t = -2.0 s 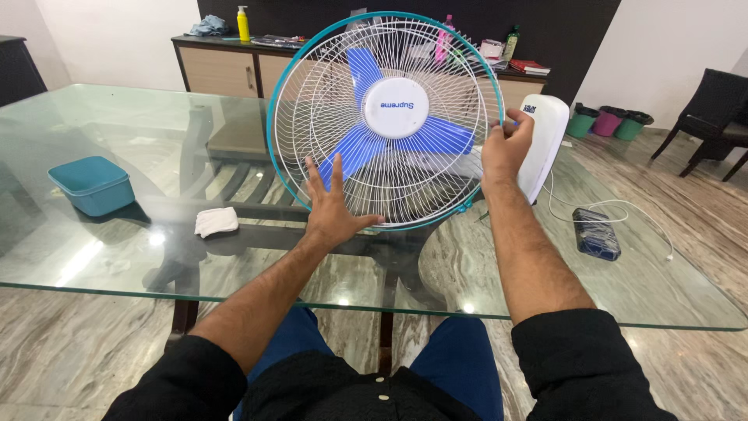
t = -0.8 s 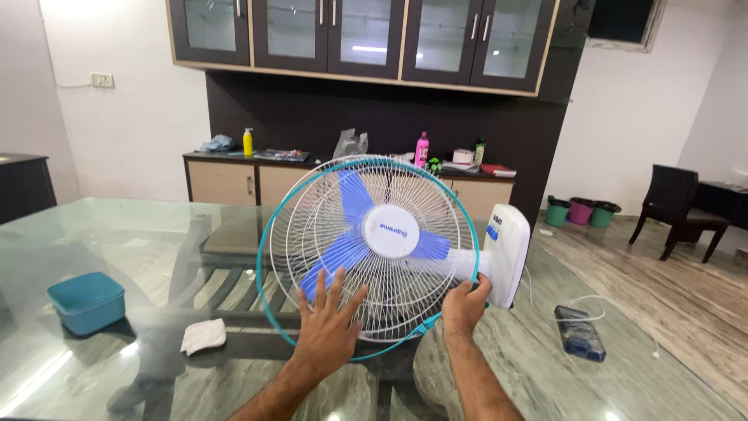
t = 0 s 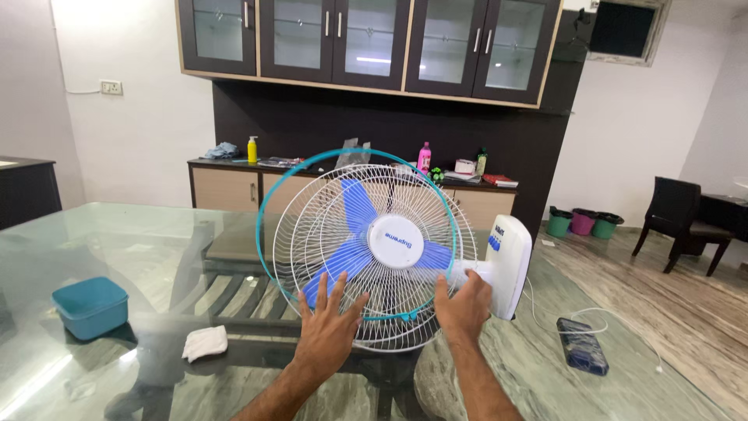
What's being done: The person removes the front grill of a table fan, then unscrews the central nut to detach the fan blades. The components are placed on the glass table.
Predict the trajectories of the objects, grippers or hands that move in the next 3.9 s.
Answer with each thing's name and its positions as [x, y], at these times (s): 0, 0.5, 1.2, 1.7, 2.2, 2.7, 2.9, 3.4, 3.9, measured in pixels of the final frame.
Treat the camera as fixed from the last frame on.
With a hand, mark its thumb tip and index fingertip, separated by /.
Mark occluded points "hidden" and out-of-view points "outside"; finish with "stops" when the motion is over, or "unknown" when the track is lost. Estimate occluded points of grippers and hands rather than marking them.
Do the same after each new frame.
teal plastic grill ring: [356, 234] [380, 260] [364, 263] [361, 262] [363, 266] [359, 266] [357, 262] [359, 264] [348, 255]
left hand: [360, 322]/[366, 298] [364, 340]/[363, 287] [347, 318]/[297, 272] [316, 279]/[266, 278] [322, 282]/[283, 272] [322, 282]/[273, 267] [317, 278]/[276, 265] stops
right hand: [441, 284]/[471, 279] [457, 296]/[462, 300] [454, 298]/[455, 296] [447, 301]/[448, 297] [460, 300]/[446, 311] [453, 292]/[459, 286] [454, 291]/[458, 286] [455, 297]/[455, 290] [452, 291]/[456, 273]

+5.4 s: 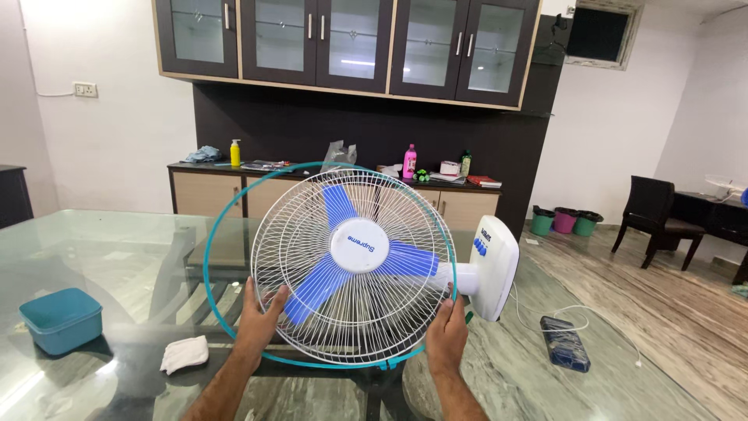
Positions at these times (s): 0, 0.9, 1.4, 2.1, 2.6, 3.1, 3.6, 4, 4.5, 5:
teal plastic grill ring: [330, 265] [330, 277] [338, 275] [334, 275] [332, 273] [333, 268] [347, 274] [364, 259] [356, 281] [361, 281]
left hand: [283, 290]/[254, 278] [303, 304]/[271, 284] [301, 292]/[254, 290] [301, 295]/[257, 275] [301, 298]/[258, 273] [309, 298]/[260, 277] [308, 302]/[265, 271] [305, 300]/[278, 268] [285, 292]/[243, 272] [293, 280]/[262, 280]
right hand: [448, 303]/[452, 288] [445, 302]/[449, 291] [446, 302]/[447, 291] [437, 303]/[449, 284] [438, 301]/[452, 279] [446, 301]/[450, 282] [453, 297]/[448, 294] [475, 259]/[471, 259] [459, 255]/[464, 251] [457, 266]/[457, 264]

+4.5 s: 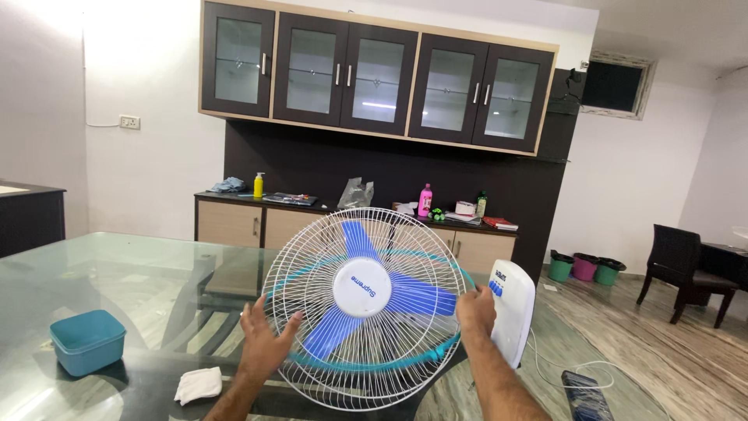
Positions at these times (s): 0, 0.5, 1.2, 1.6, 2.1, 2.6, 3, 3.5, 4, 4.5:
white wire front fan grill: [361, 304] [366, 290] [371, 290] [368, 293] [364, 293] [366, 294] [362, 303] [362, 305] [367, 298] [370, 301]
teal plastic grill ring: [368, 310] [373, 311] [386, 303] [378, 310] [373, 310] [376, 310] [377, 319] [362, 317] [366, 318] [366, 342]
left hand: [299, 316]/[260, 295] [308, 305]/[277, 304] [309, 313]/[275, 310] [303, 314]/[269, 309] [302, 314]/[271, 309] [294, 318]/[257, 309] [270, 313]/[268, 324] [277, 306]/[253, 302] [309, 306]/[270, 309] [306, 326]/[287, 316]
right hand: [473, 290]/[477, 286] [470, 301]/[470, 299] [484, 312]/[481, 308] [480, 313]/[481, 310] [477, 313]/[475, 311] [481, 309]/[482, 302] [486, 298]/[484, 295] [479, 294]/[477, 296] [478, 300]/[470, 309] [436, 348]/[463, 325]

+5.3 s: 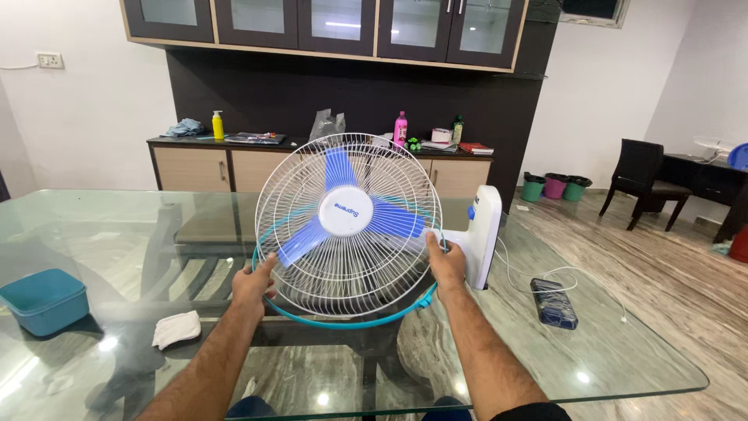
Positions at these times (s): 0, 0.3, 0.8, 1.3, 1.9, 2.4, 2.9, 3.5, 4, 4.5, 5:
white wire front fan grill: [347, 222] [347, 227] [347, 225] [353, 235] [350, 229] [349, 223] [358, 218] [296, 214] [309, 290] [299, 295] [309, 299]
teal plastic grill ring: [348, 262] [350, 268] [347, 257] [361, 230] [315, 196] [345, 215] [382, 211] [280, 195] [287, 320] [237, 399] [238, 385]
white table fan with blue blades: [387, 230] [387, 230] [387, 230] [387, 230] [387, 230] [387, 230] [387, 230] [387, 230] [387, 230] [387, 230] [381, 211]
left hand: [273, 257]/[265, 266] [263, 258]/[263, 274] [277, 264]/[252, 252] [286, 258]/[262, 248] [320, 289]/[279, 255] [317, 293]/[272, 256] [338, 294]/[297, 251] [258, 267]/[274, 271] [237, 296]/[240, 304] [185, 272]/[225, 276] [201, 283]/[233, 283]
right hand: [426, 234]/[438, 244] [428, 221]/[435, 224] [441, 238]/[439, 230] [460, 221]/[458, 234] [405, 197]/[405, 180] [436, 206]/[437, 204] [470, 209]/[463, 201] [431, 215]/[421, 219] [437, 283]/[432, 267] [421, 310]/[409, 297] [449, 263]/[486, 233]

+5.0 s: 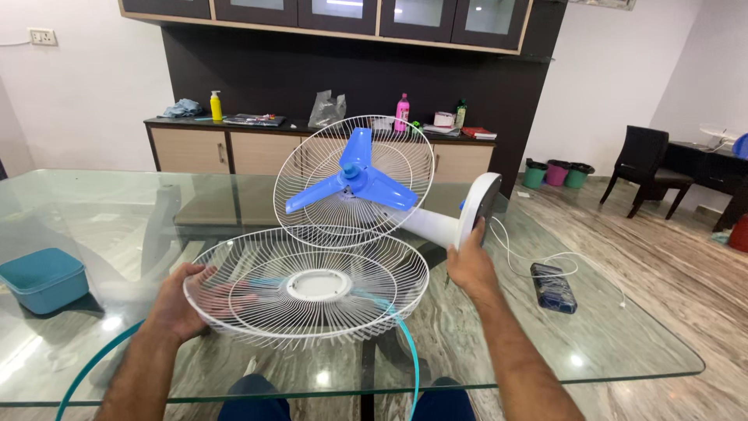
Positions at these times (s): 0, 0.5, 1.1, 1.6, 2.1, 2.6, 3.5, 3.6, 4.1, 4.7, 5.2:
white wire front fan grill: [310, 285] [324, 267] [330, 269] [325, 283] [301, 329] [333, 296] [340, 286] [340, 284] [331, 285] [331, 285] [335, 281]
teal plastic grill ring: [240, 368] [257, 365] [253, 370] [285, 344] [252, 376] [295, 345] [335, 280] [339, 267] [339, 272] [331, 283] [334, 279]
white table fan with blue blades: [383, 198] [357, 193] stops
left hand: [202, 268]/[235, 269] [238, 273]/[262, 277] [242, 278]/[261, 274] [223, 301]/[222, 270] [163, 371]/[158, 320] [206, 322]/[214, 267] [234, 285]/[236, 248] [237, 280]/[238, 251] [226, 250]/[241, 255] [223, 264]/[228, 255] [223, 265]/[218, 258]
right hand: [450, 251]/[487, 222] [426, 247]/[447, 237] outside [393, 341]/[407, 347] [411, 368]/[409, 357] [430, 316]/[420, 298] [469, 229]/[465, 216] [461, 230]/[456, 219] [447, 245]/[440, 235] [439, 258]/[437, 246] [444, 256]/[441, 241]

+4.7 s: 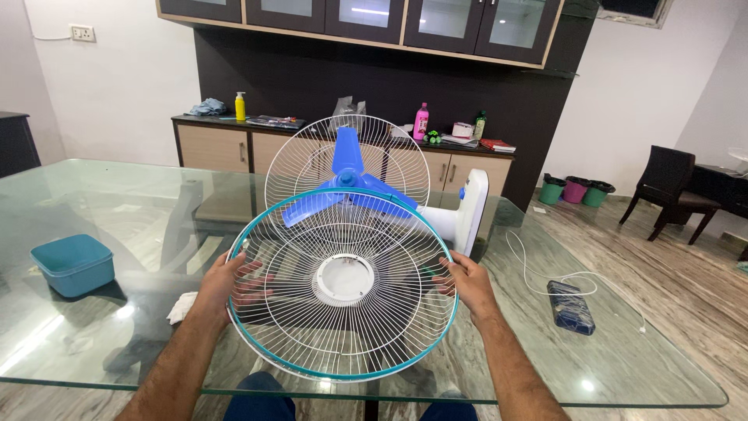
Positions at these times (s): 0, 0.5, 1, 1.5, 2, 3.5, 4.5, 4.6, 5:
left hand: [240, 257]/[244, 249] [239, 258]/[235, 251] [236, 258]/[241, 252] [233, 262]/[241, 254] [234, 263]/[243, 253] [242, 265]/[250, 255] [240, 265]/[246, 256] [238, 265]/[244, 256] [240, 264]/[243, 269]
right hand: [451, 264]/[450, 252] [457, 263]/[455, 247] [467, 260]/[460, 244] [468, 260]/[460, 241] [465, 268]/[460, 242] [470, 263]/[466, 254] [464, 248]/[460, 259] [469, 245]/[463, 262] [474, 249]/[469, 259]

